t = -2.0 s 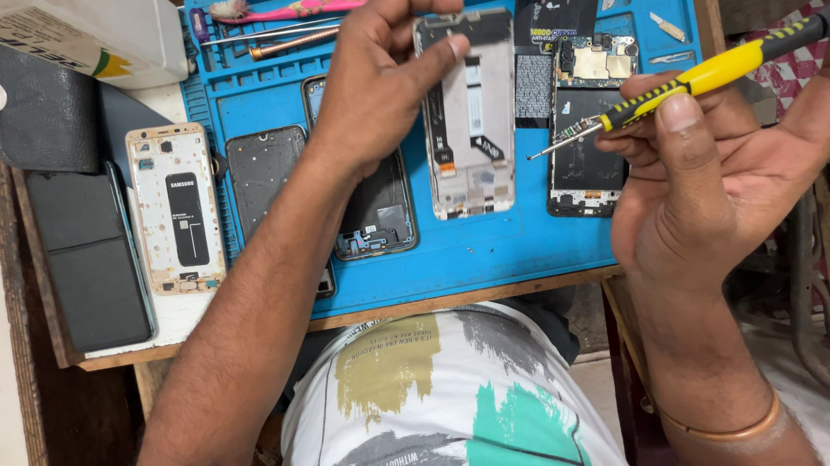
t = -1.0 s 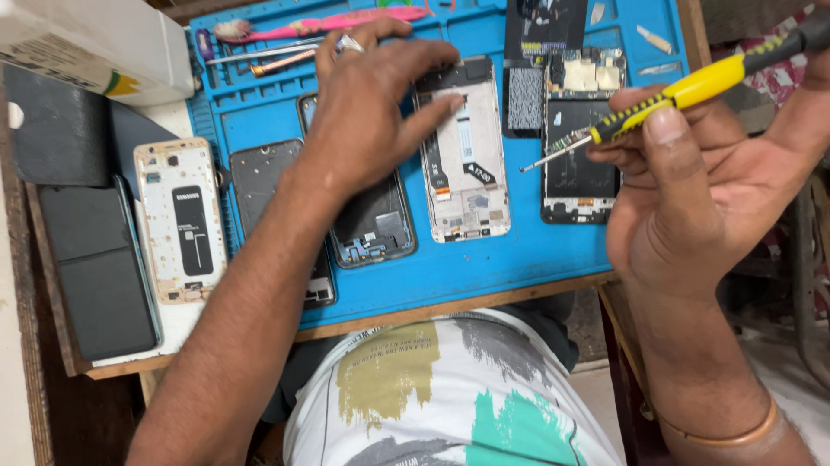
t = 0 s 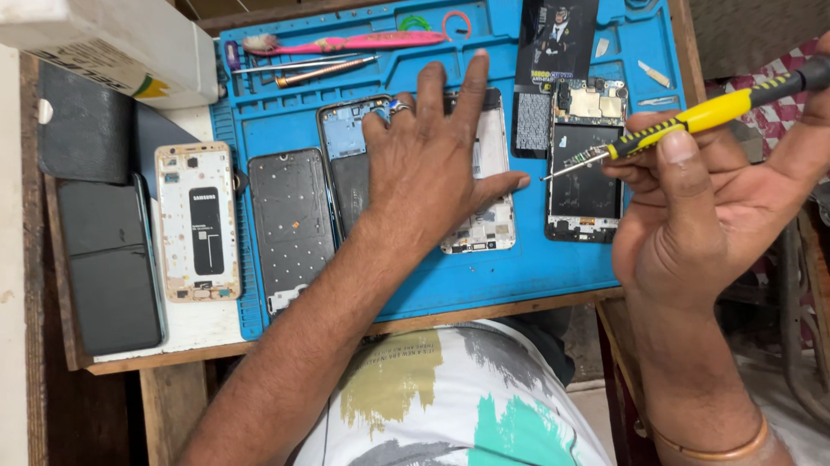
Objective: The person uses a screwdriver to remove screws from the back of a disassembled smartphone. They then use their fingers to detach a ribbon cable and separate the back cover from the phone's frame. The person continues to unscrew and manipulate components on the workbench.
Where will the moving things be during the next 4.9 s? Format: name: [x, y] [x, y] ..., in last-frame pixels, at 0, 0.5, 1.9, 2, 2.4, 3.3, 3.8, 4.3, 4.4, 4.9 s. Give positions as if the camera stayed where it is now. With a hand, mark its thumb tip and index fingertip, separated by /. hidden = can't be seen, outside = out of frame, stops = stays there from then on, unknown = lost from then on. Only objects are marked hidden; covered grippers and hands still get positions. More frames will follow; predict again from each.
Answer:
yellow and black screwdriver: [695, 119] [697, 118] [729, 129] [725, 125] [626, 143] [537, 165] [538, 164] [557, 185] [563, 190] [581, 221]
white phone frame with black ribbon cables: [477, 171] [490, 165] [467, 148] [467, 141] [468, 142] [452, 148] stops
left hand: [520, 193]/[475, 62] [510, 190]/[513, 27] [450, 142]/[500, 67] [452, 142]/[465, 39] [458, 195]/[479, 70] [429, 227]/[443, 210] [447, 239]/[440, 231] [449, 236]/[437, 227] [449, 238]/[439, 226] [443, 253]/[441, 231]
right hand: [678, 135]/[817, 78] [684, 138]/[808, 88] [707, 155]/[682, 153] [703, 155]/[678, 152] [617, 165]/[651, 124] [536, 181]/[605, 110] [534, 183]/[616, 122] [545, 201]/[599, 142] [548, 203]/[612, 147] [559, 219]/[680, 202]

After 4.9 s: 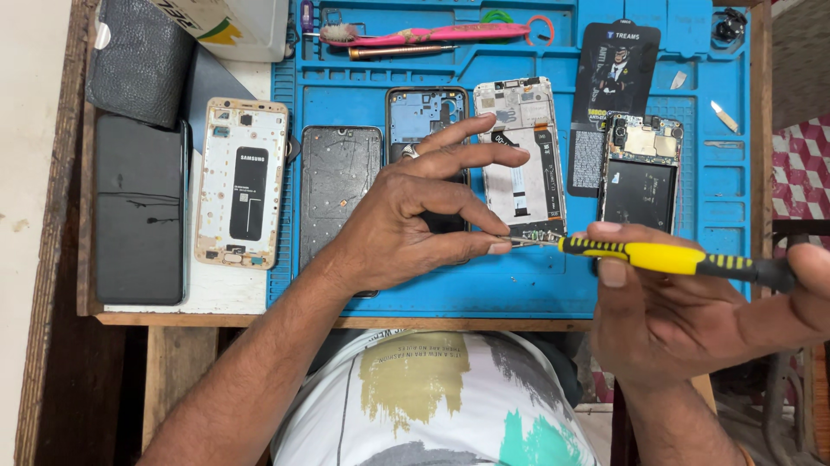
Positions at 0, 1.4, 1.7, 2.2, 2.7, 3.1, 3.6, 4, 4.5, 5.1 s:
yellow and black screwdriver: [648, 255] [632, 253] [647, 246] [647, 212] [587, 216] [578, 220] [570, 223] [559, 224] [552, 229] [551, 227]
left hand: [498, 262]/[501, 240] [502, 258]/[504, 239] [500, 251]/[507, 236] [490, 214]/[496, 203] [486, 194]/[483, 169] [487, 194]/[481, 169] [491, 206]/[487, 192] [489, 216]/[487, 198] [488, 216]/[487, 198] [485, 210]/[483, 195]
right hand: [619, 249]/[769, 255] [605, 245]/[745, 248] [618, 244]/[761, 242] [630, 222]/[745, 191] [575, 225]/[660, 182] [565, 230]/[642, 184] [558, 234]/[633, 189] [547, 243]/[615, 186] [535, 239]/[600, 194] [528, 251]/[596, 196]

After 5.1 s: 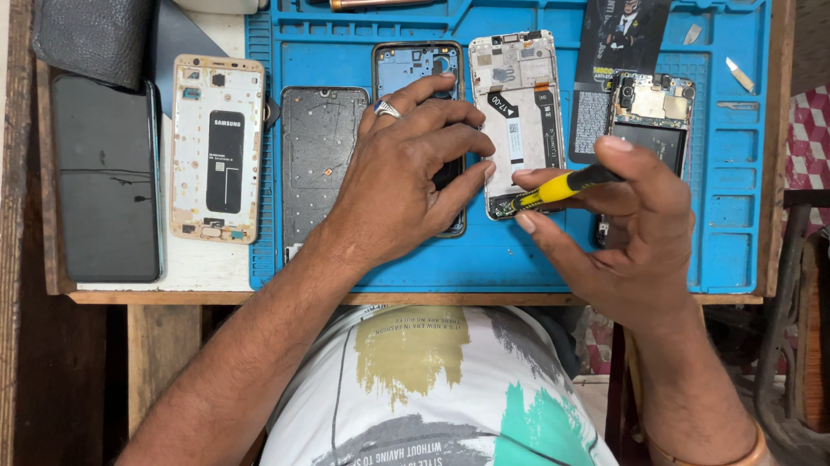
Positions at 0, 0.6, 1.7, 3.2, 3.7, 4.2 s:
yellow and black screwdriver: [554, 189] [544, 206] [550, 186] [544, 191] [538, 194] [472, 173]
left hand: [483, 175]/[481, 158] [481, 166]/[483, 149] [482, 164]/[486, 147] [478, 167]/[481, 143] [474, 169]/[476, 145] [462, 246]/[469, 223]
right hand: [528, 216]/[605, 151] [512, 219]/[588, 173] [514, 206]/[613, 153] [521, 214]/[596, 165] [508, 218]/[592, 167] [458, 218]/[508, 157]

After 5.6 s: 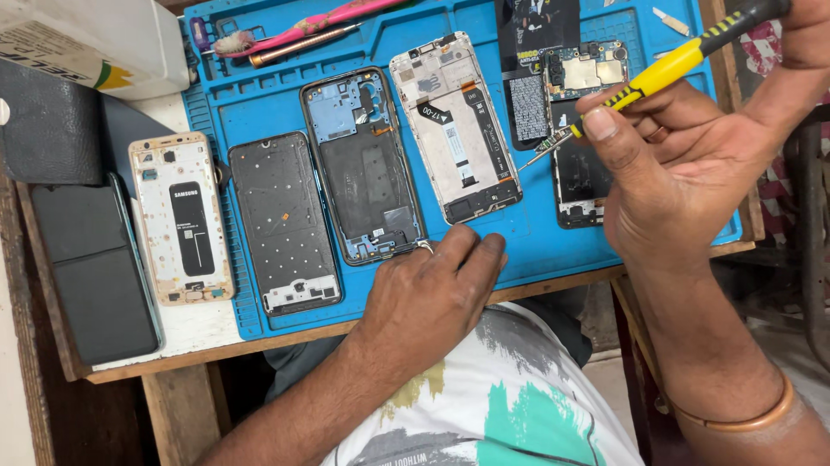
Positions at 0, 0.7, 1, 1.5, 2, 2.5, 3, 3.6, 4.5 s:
yellow and black screwdriver: [655, 78] [617, 114] [607, 207] [589, 233] [585, 237] [620, 191] [572, 140] [547, 155] [529, 173]
left hand: [483, 269]/[487, 247] [429, 230]/[432, 231] [394, 220]/[411, 236] [422, 230]/[435, 251] [426, 232]/[441, 252] [409, 220]/[456, 257] [465, 237]/[457, 202] [469, 230]/[458, 201] [467, 230]/[459, 202]
right hand: [594, 108]/[791, 13] [571, 154]/[752, 37] [539, 221]/[596, 169] [527, 247]/[541, 214] [524, 256]/[544, 225] [554, 201]/[668, 129] [542, 172]/[639, 87] [523, 184]/[606, 99] [517, 201]/[571, 135]

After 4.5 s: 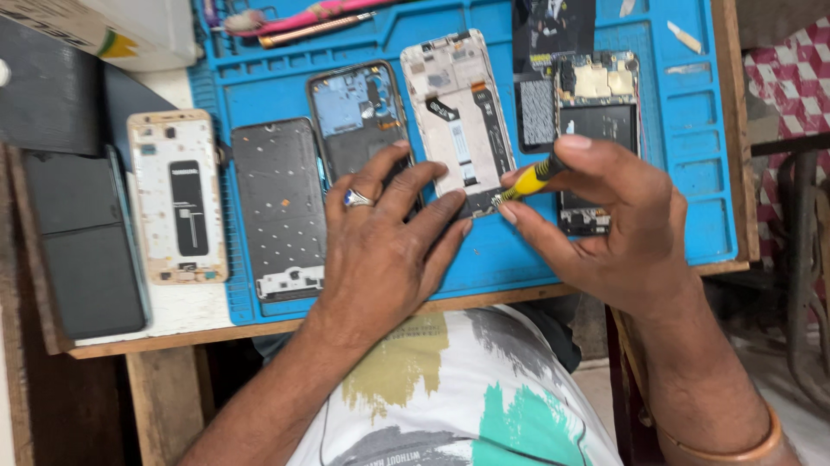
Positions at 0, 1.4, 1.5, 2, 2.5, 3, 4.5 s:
yellow and black screwdriver: [529, 181] hidden hidden [504, 137] [490, 164] [502, 149] [520, 161]
left hand: [463, 233]/[457, 204] [445, 147]/[441, 142] [445, 149]/[441, 143] [445, 153]/[443, 145] [436, 178]/[443, 168] [448, 180]/[453, 171] [465, 219]/[459, 193]
right hand: [515, 208]/[575, 148] [472, 132]/[481, 87] [474, 132]/[482, 87] [492, 129]/[503, 82] [476, 174]/[502, 132] [497, 156]/[520, 113] [507, 194]/[554, 130]

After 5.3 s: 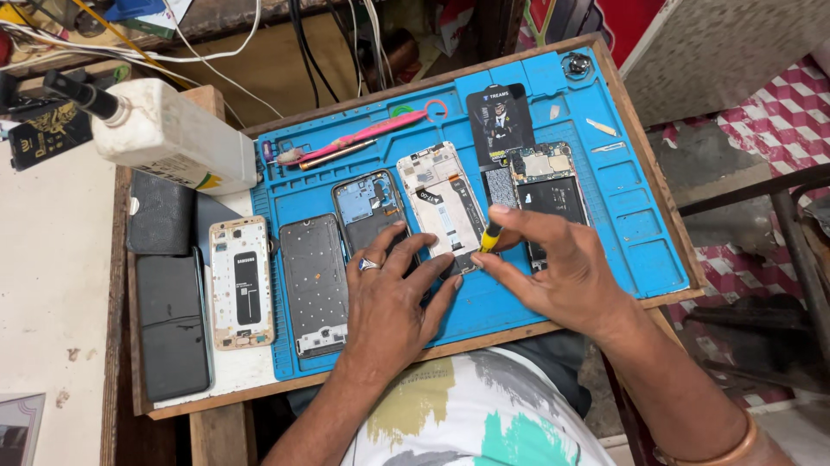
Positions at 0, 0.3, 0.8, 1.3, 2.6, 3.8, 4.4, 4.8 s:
yellow and black screwdriver: [490, 237] [555, 189] [555, 184] [551, 171] [542, 182] [552, 179] [534, 187] [545, 196]
left hand: [454, 287]/[447, 263] [450, 295]/[451, 278] [483, 296]/[494, 281] [494, 250]/[480, 252] [461, 224]/[453, 224] [465, 226]/[463, 204] [423, 239]/[407, 214] [427, 240]/[419, 225]
right hand: [484, 262]/[506, 206] [525, 218]/[597, 147] [537, 212]/[603, 134] [540, 186]/[600, 118] [587, 160]/[565, 135] [528, 197]/[558, 156] [518, 219]/[587, 151] [520, 224]/[603, 149]

